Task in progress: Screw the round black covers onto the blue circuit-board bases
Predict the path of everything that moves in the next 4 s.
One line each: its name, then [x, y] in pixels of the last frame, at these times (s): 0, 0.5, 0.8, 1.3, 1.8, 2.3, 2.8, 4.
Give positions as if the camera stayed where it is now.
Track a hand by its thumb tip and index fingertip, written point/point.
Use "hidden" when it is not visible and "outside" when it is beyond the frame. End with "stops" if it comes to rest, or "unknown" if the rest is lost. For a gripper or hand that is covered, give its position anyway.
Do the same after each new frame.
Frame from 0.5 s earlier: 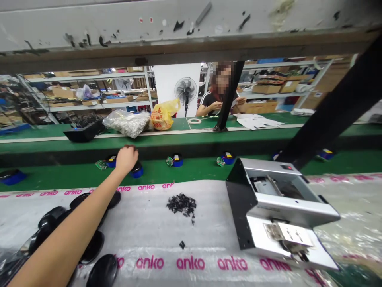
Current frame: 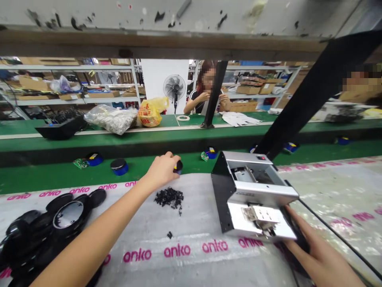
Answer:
black electric screwdriver: [297, 233] [295, 248] [294, 259] stops
blue circuit-board base: [177, 166] [204, 263] [204, 263] [198, 259] [195, 256] [193, 260] [190, 253] [192, 249]
left hand: [180, 174]/[180, 163] [181, 213]/[187, 215] [180, 215]/[186, 220] [183, 232]/[188, 227] [184, 236]/[178, 233] [185, 237]/[178, 234] [175, 216]/[181, 220] [180, 231]/[188, 228]
right hand: [284, 229]/[283, 205] [262, 259]/[247, 240] [183, 242]/[183, 240] [194, 239]/[189, 243] [196, 229]/[184, 224] [182, 264]/[184, 227] [191, 264]/[180, 247] [194, 253]/[179, 234]

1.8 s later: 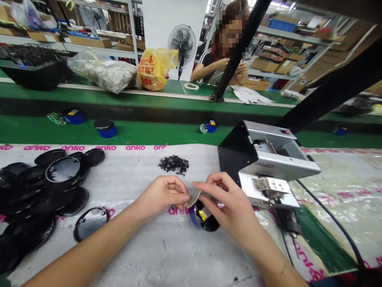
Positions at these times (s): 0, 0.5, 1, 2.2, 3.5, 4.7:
blue circuit-board base: [204, 215] [204, 218] [199, 212] [201, 209] [200, 207] [195, 209]
left hand: [194, 198]/[185, 195] [197, 199]/[187, 196] [186, 180]/[189, 184] [191, 194]/[199, 192] [194, 191]/[199, 195] [194, 203]/[204, 191]
right hand: [206, 193]/[194, 187] [192, 221]/[196, 190] [200, 222]/[190, 207] [202, 213]/[189, 196] [215, 224]/[213, 201] [209, 221]/[192, 202]

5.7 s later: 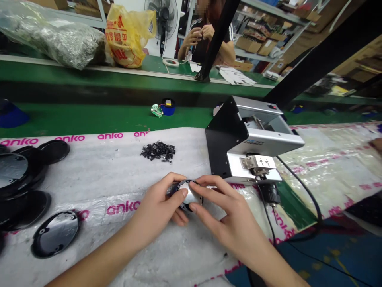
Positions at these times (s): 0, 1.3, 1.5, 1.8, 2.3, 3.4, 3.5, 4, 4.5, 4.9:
blue circuit-board base: [186, 195] [190, 195] [184, 196] [188, 205] [188, 204] [173, 202] [173, 203] [170, 202] [175, 202] [173, 200]
round black cover: [56, 234] [23, 241] [199, 249] [217, 211] [220, 209] [191, 202] stops
left hand: [189, 186]/[190, 183] [192, 185]/[189, 178] [184, 176]/[181, 171] [194, 197]/[184, 191] [194, 196]/[184, 190] [177, 205]/[181, 192] [176, 205]/[181, 192] [177, 229]/[180, 195] [183, 213]/[191, 188] [186, 225]/[192, 190]
right hand: [196, 200]/[188, 184] [1, 265]/[10, 233] [188, 276]/[159, 222] [218, 222]/[207, 189] [211, 220]/[219, 188] [193, 217]/[180, 189] [193, 216]/[182, 189] [191, 216]/[184, 188] [196, 215]/[186, 188] [191, 213]/[186, 187]

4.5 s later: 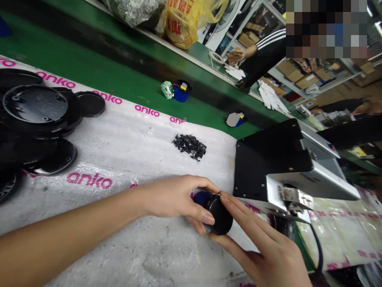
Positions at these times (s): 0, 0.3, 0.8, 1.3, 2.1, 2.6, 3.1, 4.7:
black electric screwdriver: [285, 226] [285, 226] [285, 226] outside hidden hidden hidden outside
blue circuit-board base: [204, 204] [202, 200] [208, 205] [214, 206] [215, 207] [223, 208] [221, 208] [224, 214]
round black cover: [220, 214] [218, 210] [220, 210] [223, 212] [227, 213] [237, 219] [234, 216] [236, 215]
left hand: [218, 221]/[223, 196] [223, 236]/[224, 199] [232, 208]/[217, 198] [249, 213]/[217, 195] [242, 213]/[224, 199] [241, 214]/[233, 211] [240, 212]/[235, 204] [231, 238]/[242, 207]
right hand: [221, 226]/[223, 196] [222, 223]/[221, 194] [359, 231]/[358, 221] outside unknown

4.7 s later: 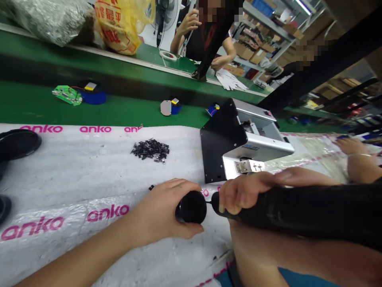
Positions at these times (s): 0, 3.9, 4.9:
black electric screwdriver: [304, 211] [253, 197] [253, 197]
blue circuit-board base: [186, 210] [4, 78] [4, 78]
round black cover: [193, 207] outside outside
blue circuit-board base: [93, 93] [93, 93] [203, 214]
left hand: [199, 229]/[205, 196] [154, 160]/[159, 162] [155, 177]/[157, 183]

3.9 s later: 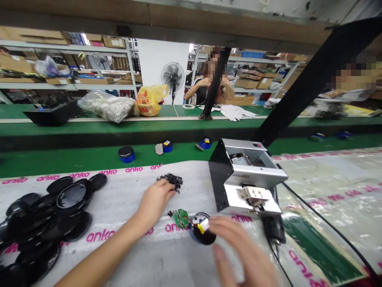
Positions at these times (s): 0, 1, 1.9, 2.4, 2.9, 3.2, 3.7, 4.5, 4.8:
blue circuit-board base: [203, 229] [198, 224] [186, 218] [184, 218] [186, 218] [185, 215] [184, 218] stops
left hand: [172, 189]/[176, 191] [173, 203]/[174, 208] [169, 202]/[170, 202] [170, 204]/[170, 204] [171, 203]/[170, 203] [172, 202]/[174, 197] [191, 236]/[190, 200] [190, 213]/[187, 207] [187, 218]/[190, 210]
right hand: [224, 242]/[216, 224] [191, 220]/[186, 218] [185, 218]/[175, 216] [185, 219]/[176, 219] [184, 219]/[175, 217] [188, 216]/[174, 203] [197, 220]/[188, 201] [198, 234]/[192, 212] [195, 228]/[182, 211]

